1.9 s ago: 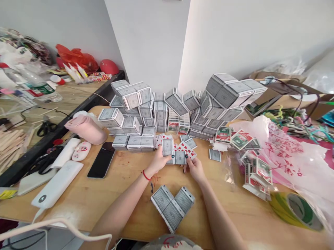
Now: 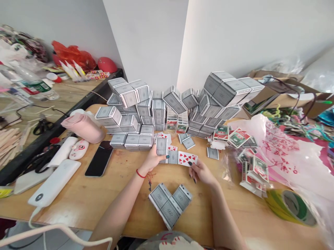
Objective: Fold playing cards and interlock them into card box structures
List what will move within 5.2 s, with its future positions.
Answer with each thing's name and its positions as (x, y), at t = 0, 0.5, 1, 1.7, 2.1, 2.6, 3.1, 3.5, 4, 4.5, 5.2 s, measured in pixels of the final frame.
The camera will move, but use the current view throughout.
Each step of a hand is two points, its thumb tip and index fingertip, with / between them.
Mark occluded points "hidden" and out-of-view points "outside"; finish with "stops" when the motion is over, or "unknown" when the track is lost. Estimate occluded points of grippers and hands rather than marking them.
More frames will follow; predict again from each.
right hand: (190, 163)/(191, 170) (190, 165)/(193, 177) (189, 159)/(188, 170) (188, 161)/(189, 170) (186, 160)/(186, 171) (183, 160)/(183, 170) (179, 158)/(181, 170) (178, 157)/(182, 169) (180, 157)/(182, 170) (182, 159)/(183, 165) (181, 160)/(183, 167)

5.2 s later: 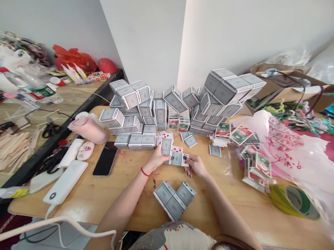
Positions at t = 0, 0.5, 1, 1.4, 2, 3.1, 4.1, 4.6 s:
right hand: (184, 158)/(186, 165) (183, 158)/(185, 164) (182, 157)/(184, 165) (183, 157)/(185, 163) (182, 157)/(184, 163) (183, 160)/(182, 163) (180, 152)/(177, 156) (183, 151)/(180, 160)

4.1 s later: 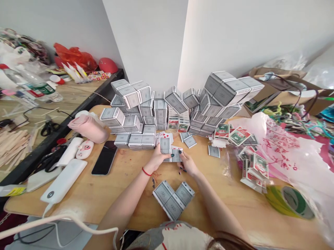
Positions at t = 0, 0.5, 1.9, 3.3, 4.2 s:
interlocked grey card structure: (171, 152) (171, 152) (172, 152) (173, 156) (172, 161)
red hearts playing card: (165, 136) (165, 136) (165, 136) (185, 148) (182, 155)
right hand: (180, 152)/(177, 156) (183, 151)/(180, 160) (184, 151)/(182, 150) (189, 150)/(188, 149) (186, 156)/(186, 158)

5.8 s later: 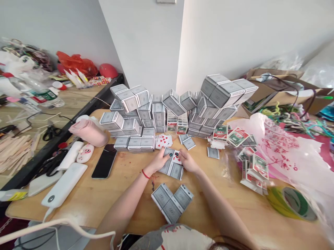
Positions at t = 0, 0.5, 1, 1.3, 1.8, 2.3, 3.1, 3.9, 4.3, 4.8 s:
left hand: (171, 156)/(171, 152) (171, 156)/(172, 151) (166, 153)/(169, 151) (167, 160)/(170, 157) (169, 160)/(172, 155) (169, 159)/(171, 155) (169, 157)/(169, 157) (170, 151)/(171, 155) (176, 164)/(172, 156) (175, 163)/(174, 157)
right hand: (177, 154)/(179, 157) (177, 154)/(179, 157) (180, 155)/(182, 157) (181, 157)/(182, 158) (182, 157)/(182, 158) (180, 157)/(181, 158) (176, 159)/(179, 161) (171, 159)/(174, 163) (170, 157)/(176, 162) (172, 156)/(178, 163)

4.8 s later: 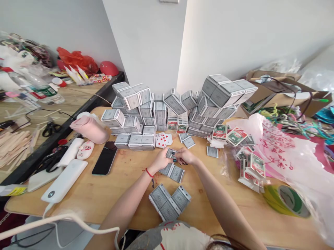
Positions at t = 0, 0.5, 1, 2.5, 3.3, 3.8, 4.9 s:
interlocked grey card structure: (172, 167) (172, 161) (171, 162) (168, 155) (167, 153) (167, 156) (167, 157)
red hearts playing card: (164, 140) (164, 140) (164, 138) (190, 147) (187, 155) (185, 159) (183, 157)
left hand: (175, 161)/(174, 155) (169, 152)/(170, 149) (171, 156)/(171, 149) (165, 153)/(165, 149) (164, 152)/(166, 142) (165, 152)/(168, 145) (167, 154)/(170, 148)
right hand: (172, 154)/(178, 161) (177, 143)/(175, 146) (165, 141)/(168, 135) (194, 154)/(195, 154) (193, 158)/(192, 162) (190, 159)/(192, 164) (185, 156)/(184, 159)

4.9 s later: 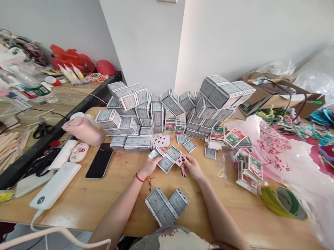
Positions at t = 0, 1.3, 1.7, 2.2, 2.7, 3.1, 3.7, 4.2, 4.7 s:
interlocked grey card structure: (165, 159) (164, 160) (166, 161) (167, 161) (166, 160) (166, 160) (166, 158) (175, 158) (182, 160)
left hand: (164, 156)/(167, 150) (163, 156)/(166, 150) (165, 158)/(167, 154) (165, 157)/(167, 152) (165, 157)/(166, 153) (164, 157)/(167, 152) (164, 155)/(167, 150) (164, 164)/(167, 152) (170, 152)/(158, 143)
right hand: (183, 159)/(181, 161) (188, 159)/(183, 163) (183, 161)/(179, 161) (182, 156)/(176, 157) (180, 152)/(178, 161) (179, 151)/(178, 163) (174, 156)/(176, 159) (187, 151)/(184, 153) (189, 150)/(186, 149)

